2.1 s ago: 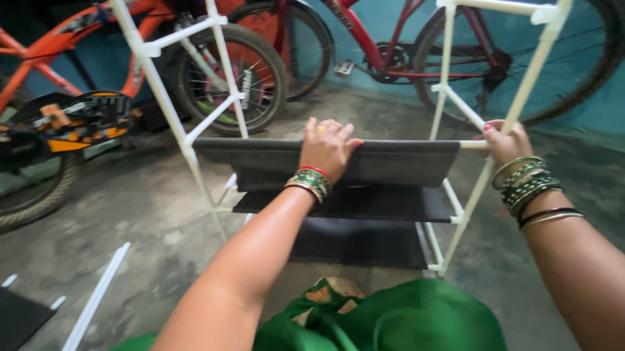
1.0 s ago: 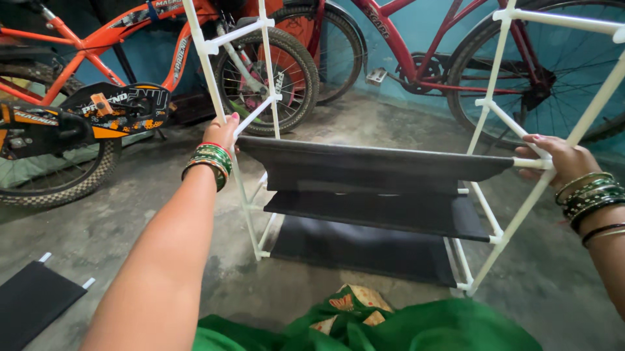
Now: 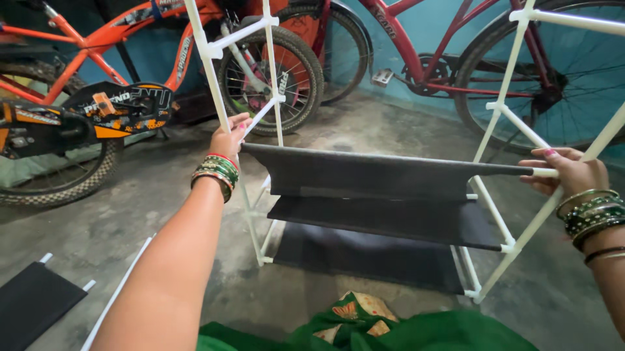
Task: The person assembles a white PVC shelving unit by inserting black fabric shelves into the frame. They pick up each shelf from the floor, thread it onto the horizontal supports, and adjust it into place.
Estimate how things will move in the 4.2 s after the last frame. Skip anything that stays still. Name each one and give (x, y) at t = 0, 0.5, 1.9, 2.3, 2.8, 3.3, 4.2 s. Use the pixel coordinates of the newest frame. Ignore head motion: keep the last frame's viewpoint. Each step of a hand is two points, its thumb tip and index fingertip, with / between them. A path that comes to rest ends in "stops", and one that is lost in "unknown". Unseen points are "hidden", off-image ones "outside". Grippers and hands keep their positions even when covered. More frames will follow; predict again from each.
black fabric shelf with white rods: (376, 174) (388, 189) (376, 193) (377, 186) (372, 194) (367, 199) (363, 182)
left hand: (244, 123)/(248, 115) (234, 130)/(219, 125) (286, 194)/(285, 190) (313, 159)/(313, 156) (270, 176)/(263, 175) (270, 178)/(267, 178) (288, 154)/(287, 145)
right hand: (551, 148)/(539, 153) (571, 162)/(569, 163) (446, 215)/(455, 205) (418, 200)/(411, 199) (407, 153)/(408, 153) (390, 176)/(393, 175) (397, 181)/(394, 167)

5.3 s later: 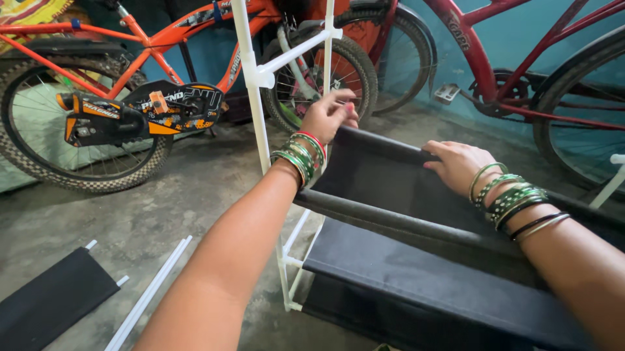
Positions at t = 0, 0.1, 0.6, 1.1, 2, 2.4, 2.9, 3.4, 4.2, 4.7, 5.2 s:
black fabric shelf with white rods: (430, 200) (431, 199) (433, 228) (440, 227) (438, 177) (462, 179) (463, 191) (459, 189) (443, 196) (419, 216) (410, 209)
left hand: (351, 105)/(353, 97) (357, 119)/(360, 114) (361, 158)/(351, 160) (322, 161)/(298, 167) (305, 119)/(302, 111) (318, 129)/(310, 123) (339, 143)/(334, 138) (373, 134)/(358, 127) (337, 123)/(311, 135) (339, 118)/(326, 128) (283, 111)/(270, 111)
right hand: (427, 164)/(429, 149) (425, 163)/(427, 149) (421, 196)/(423, 184) (439, 202)/(437, 190) (559, 125)/(572, 133) outside (621, 133)/(619, 144) (621, 135)/(621, 145) outside (366, 146)/(376, 147) (366, 145)/(375, 146)

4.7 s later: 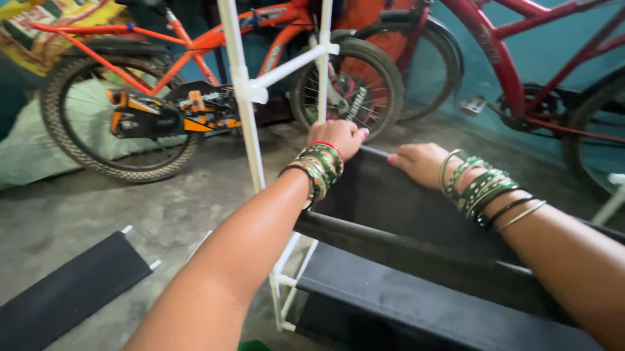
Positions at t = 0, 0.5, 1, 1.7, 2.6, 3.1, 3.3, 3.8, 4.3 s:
black fabric shelf with white rods: (439, 229) (428, 221) (429, 229) (434, 245) (435, 240) (430, 239) (427, 240) (421, 239) (420, 240)
left hand: (366, 130)/(353, 139) (314, 121)/(302, 119) (324, 142)/(324, 145) (326, 149)/(329, 152) (327, 152)/(327, 151) (324, 147)/(325, 151) (323, 149)/(326, 152) stops
right hand: (391, 157)/(400, 160) (390, 157)/(399, 158) (386, 164)/(389, 162) (389, 177)/(391, 175) (393, 172)/(394, 172) (387, 172)/(392, 172) (386, 171)/(390, 170) (382, 173)/(387, 174) (381, 168)/(388, 170)

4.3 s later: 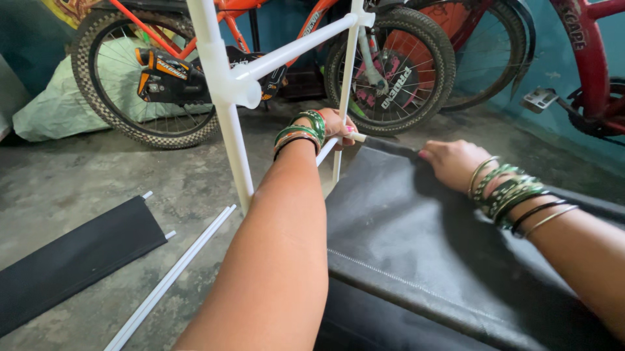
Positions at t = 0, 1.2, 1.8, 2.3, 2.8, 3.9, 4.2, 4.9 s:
black fabric shelf with white rods: (459, 239) outside (537, 259) (576, 262) (554, 261) (557, 255) (557, 256) (550, 255)
left hand: (351, 130)/(356, 132) (438, 136)/(433, 129) outside outside outside outside outside outside
right hand: (423, 153)/(429, 156) outside outside outside outside outside outside outside

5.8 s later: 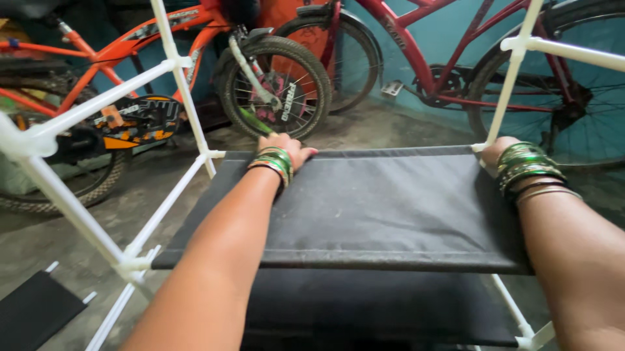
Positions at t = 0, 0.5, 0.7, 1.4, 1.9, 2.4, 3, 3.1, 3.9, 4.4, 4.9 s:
black fabric shelf with white rods: (356, 205) (334, 205) stops
left hand: (315, 151)/(295, 150) (204, 141)/(196, 154) (208, 147)/(205, 154) (222, 150)/(214, 149) (249, 167)/(235, 158) (226, 180)/(221, 176) (130, 153)/(126, 134) (116, 146)/(161, 133) (143, 139)/(198, 130) (164, 189)/(203, 179) (190, 180)/(217, 190)
right hand: (476, 147)/(496, 152) (477, 143)/(492, 142) (486, 150)/(483, 148) (503, 156)/(490, 144) (490, 163)/(504, 163) (515, 210)/(526, 190) (587, 208)/outside (591, 195)/(598, 173) (614, 170)/(552, 182) (577, 186)/(558, 187) (533, 206)/(597, 210)

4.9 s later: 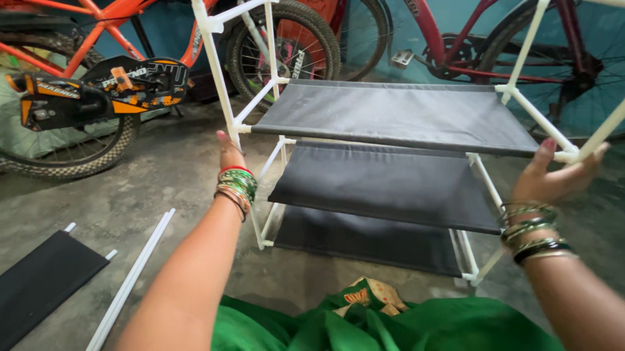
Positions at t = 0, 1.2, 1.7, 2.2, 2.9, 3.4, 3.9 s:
black fabric shelf with white rods: (44, 278) (44, 278) outside outside outside outside outside
left hand: (221, 133)/(243, 146) (85, 256)/(69, 264) outside (58, 349)/(55, 350) outside outside (40, 321)/(24, 320)
right hand: (548, 151)/(605, 150) (161, 249)/(164, 227) (126, 281)/(128, 263) (139, 284)/(139, 266) (149, 287)/(147, 272) (144, 288)/(142, 273) (155, 257)/(148, 235)

